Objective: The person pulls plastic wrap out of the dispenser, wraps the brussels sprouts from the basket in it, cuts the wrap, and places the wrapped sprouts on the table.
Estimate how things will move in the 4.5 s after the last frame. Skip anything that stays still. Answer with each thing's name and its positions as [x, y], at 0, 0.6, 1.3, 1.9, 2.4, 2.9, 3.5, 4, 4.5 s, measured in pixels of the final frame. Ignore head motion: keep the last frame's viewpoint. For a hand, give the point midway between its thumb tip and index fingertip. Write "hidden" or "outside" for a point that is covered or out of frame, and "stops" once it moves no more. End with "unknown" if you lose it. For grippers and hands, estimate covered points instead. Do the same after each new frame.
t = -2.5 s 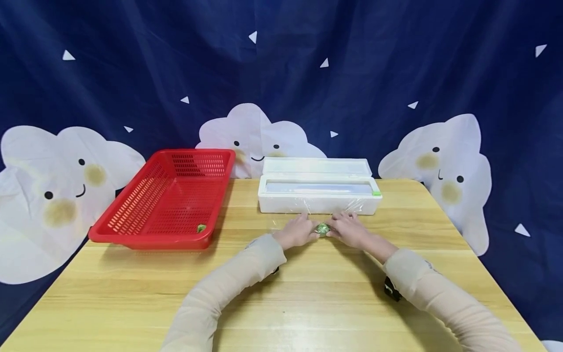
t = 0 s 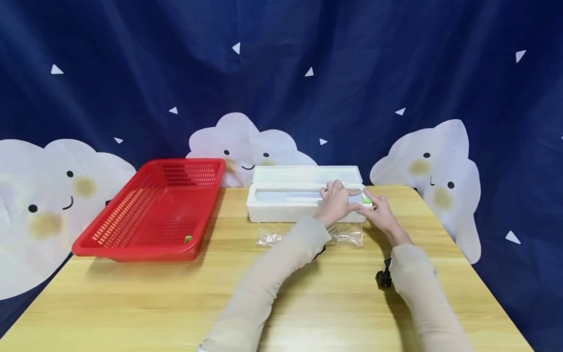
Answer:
left hand: [363, 200] [368, 201] [363, 202] [333, 201] [259, 200] [252, 200] [254, 198] [289, 207] [312, 232]
right hand: [361, 199] [361, 200] [360, 201] [361, 200] [361, 199] [361, 200] [362, 197] [372, 201] [335, 222]

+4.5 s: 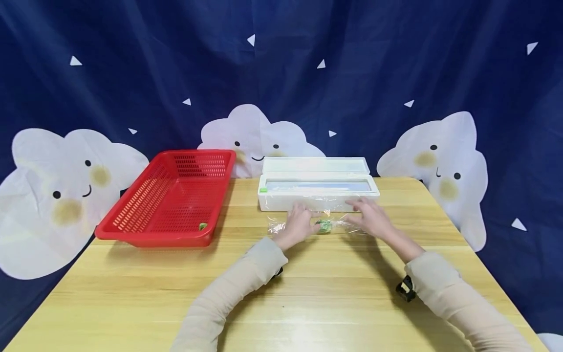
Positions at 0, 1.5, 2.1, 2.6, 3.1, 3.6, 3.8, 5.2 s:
left hand: [322, 221] [318, 225] [318, 222] [319, 222] [319, 220] [319, 220] [321, 222] [297, 218]
right hand: [344, 210] [322, 226] [319, 222] [321, 223] [323, 223] [324, 221] [324, 221] [323, 231]

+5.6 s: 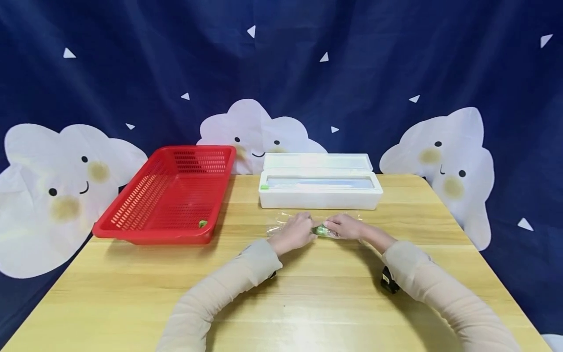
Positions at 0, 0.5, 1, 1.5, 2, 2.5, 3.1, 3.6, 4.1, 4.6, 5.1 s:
brussels sprout in clear plastic wrap: [320, 231] [320, 227] [318, 233] [318, 236] [321, 236] [319, 234] [320, 236] [318, 245] [315, 258] stops
left hand: [318, 230] [316, 227] [318, 235] [315, 233] [313, 239] [319, 237] [319, 239] [317, 249] [313, 261] stops
right hand: [324, 227] [321, 228] [320, 237] [320, 237] [322, 235] [324, 241] [325, 232] [321, 249] [325, 268] [318, 285] [316, 269]

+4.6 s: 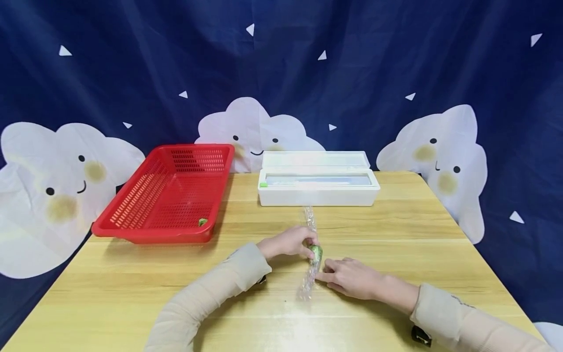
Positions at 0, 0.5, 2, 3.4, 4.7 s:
left hand: [314, 256] [313, 256] [314, 244] [312, 236] [315, 240]
right hand: [319, 280] [316, 264] [313, 255] [312, 253] [315, 247]

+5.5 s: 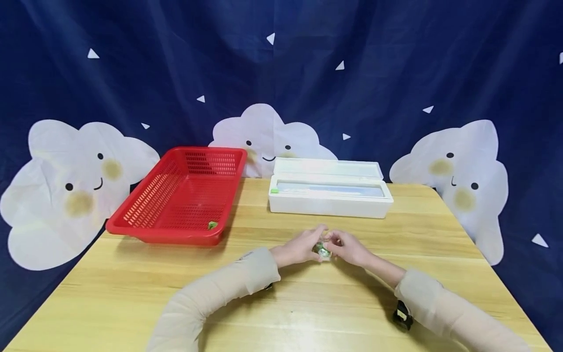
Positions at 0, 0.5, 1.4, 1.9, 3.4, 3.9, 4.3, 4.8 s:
left hand: [326, 245] [317, 240] [315, 250] [316, 251] [317, 253] [317, 254] [318, 253] [319, 246]
right hand: [323, 248] [315, 249] [314, 240] [317, 241] [325, 257] [323, 256] [322, 255] [323, 250]

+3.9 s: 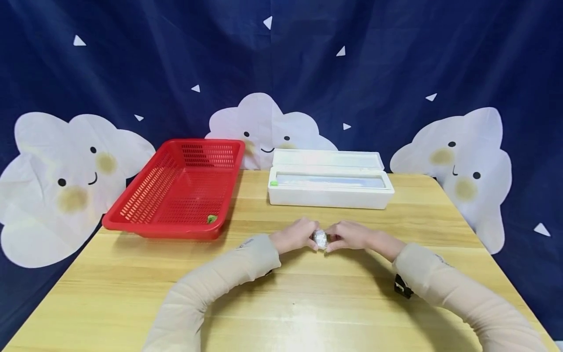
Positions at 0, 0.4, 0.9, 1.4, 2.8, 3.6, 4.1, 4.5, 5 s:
brussels sprout in clear plastic wrap: [320, 239] [321, 238] [324, 235] [325, 247] [330, 249] [421, 225] stops
left hand: [318, 246] [319, 245] [319, 238] [323, 251] [300, 240] [289, 202] [283, 185] [282, 179] [285, 176]
right hand: [324, 248] [323, 247] [324, 242] [323, 245] [328, 245] [419, 224] [421, 222] [415, 189] [390, 179]

